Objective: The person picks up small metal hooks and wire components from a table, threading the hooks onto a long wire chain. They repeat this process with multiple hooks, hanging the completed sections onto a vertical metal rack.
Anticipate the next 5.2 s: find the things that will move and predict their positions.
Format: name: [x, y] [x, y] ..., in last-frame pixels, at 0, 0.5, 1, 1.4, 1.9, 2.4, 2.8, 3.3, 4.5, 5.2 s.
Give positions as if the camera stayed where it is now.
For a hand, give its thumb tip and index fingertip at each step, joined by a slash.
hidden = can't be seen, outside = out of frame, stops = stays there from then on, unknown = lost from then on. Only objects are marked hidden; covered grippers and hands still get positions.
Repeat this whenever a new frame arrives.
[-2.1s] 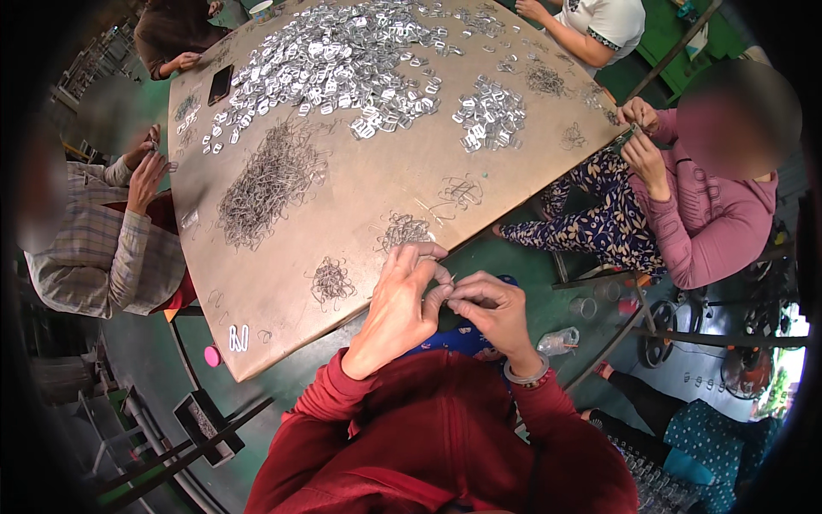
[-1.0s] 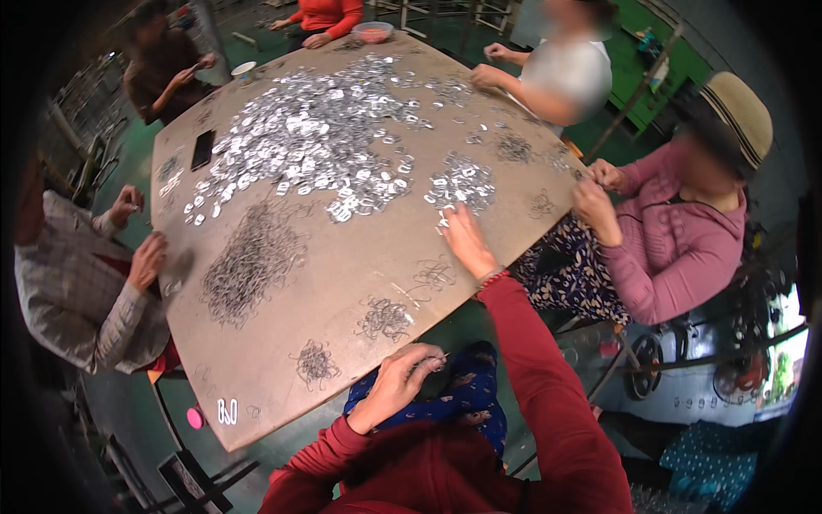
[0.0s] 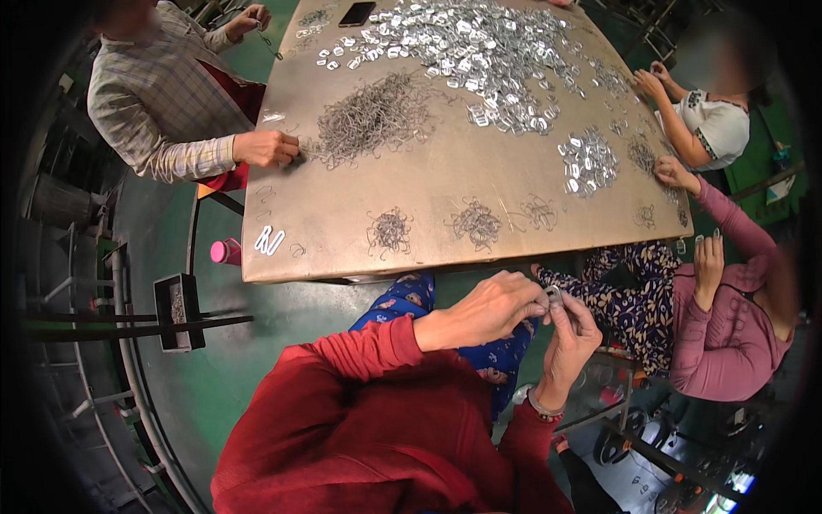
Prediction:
chain of linked metal buckles and wire hooks: [547, 301] [532, 301] [522, 289] [514, 293] [520, 306] [531, 301] [524, 302] [520, 306] [559, 292] [520, 278]
flat silver metal buckle: hidden hidden hidden hidden hidden hidden hidden [571, 175] [564, 285] hidden
small wire hook: hidden hidden hidden hidden [411, 138] [531, 295] hidden hidden hidden hidden
left hand: [537, 313]/[538, 306] [503, 283]/[501, 261] [397, 137]/[393, 139] [385, 141]/[379, 138] [412, 141]/[411, 138] [525, 305]/[529, 296] [523, 298]/[525, 294] [517, 307]/[518, 304] [544, 301]/[545, 291] [383, 154]/[382, 155]
right hand: [550, 308]/[559, 294] [538, 309]/[548, 299] [530, 297]/[537, 288] [526, 304]/[532, 296] [525, 307]/[531, 301] [526, 303]/[532, 296] [521, 306]/[527, 300] [567, 189]/[569, 180] [567, 298]/[576, 276] [540, 292]/[543, 282]

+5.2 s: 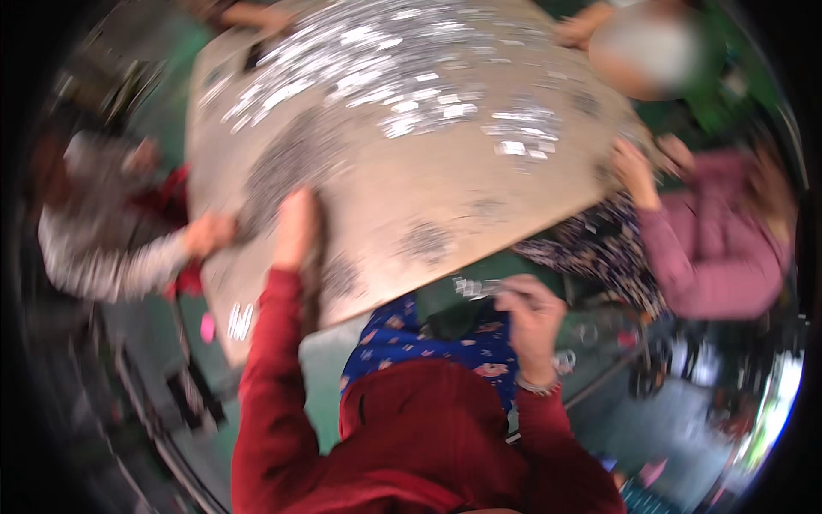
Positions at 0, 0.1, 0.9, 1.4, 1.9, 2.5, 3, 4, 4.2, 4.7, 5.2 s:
chain of linked metal buckles and wire hooks: [478, 288] [475, 286] [500, 300] [491, 321] [490, 317] [510, 291] [476, 301] [521, 312] [516, 310] hidden hidden
flat silver metal buckle: hidden hidden hidden hidden [540, 179] [512, 285] hidden hidden hidden hidden hidden
flat silver metal buckle: hidden hidden hidden hidden [527, 183] [511, 199] stops
left hand: [312, 201]/[312, 202] [301, 203]/[299, 203] [489, 301]/[492, 295] [491, 323]/[489, 316] [483, 321]/[485, 316] [495, 309]/[493, 298] [321, 193]/[320, 189] [507, 316]/[513, 310] [509, 313]/[513, 307] [500, 308]/[503, 302] [499, 309]/[506, 303]
right hand: [504, 294]/[503, 284] [487, 291]/[485, 283] [498, 304]/[499, 296] [541, 207]/[533, 206] [528, 181]/[536, 169] [517, 296]/[523, 286] [505, 305]/[509, 295] [513, 308]/[517, 300] [515, 310]/[523, 302] [573, 248]/[569, 241] [513, 189]/[512, 154]

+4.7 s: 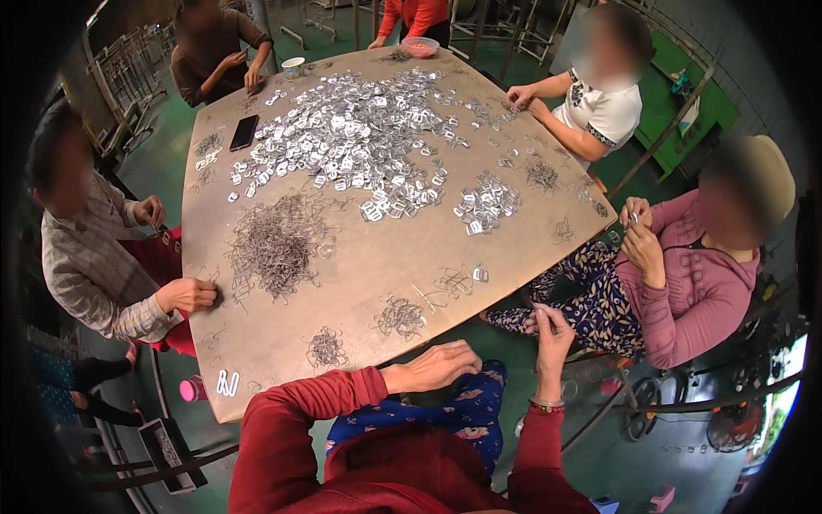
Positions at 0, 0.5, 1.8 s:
right hand: [538, 312]/[534, 306] [481, 265]/[480, 233] [433, 109]/[430, 94]

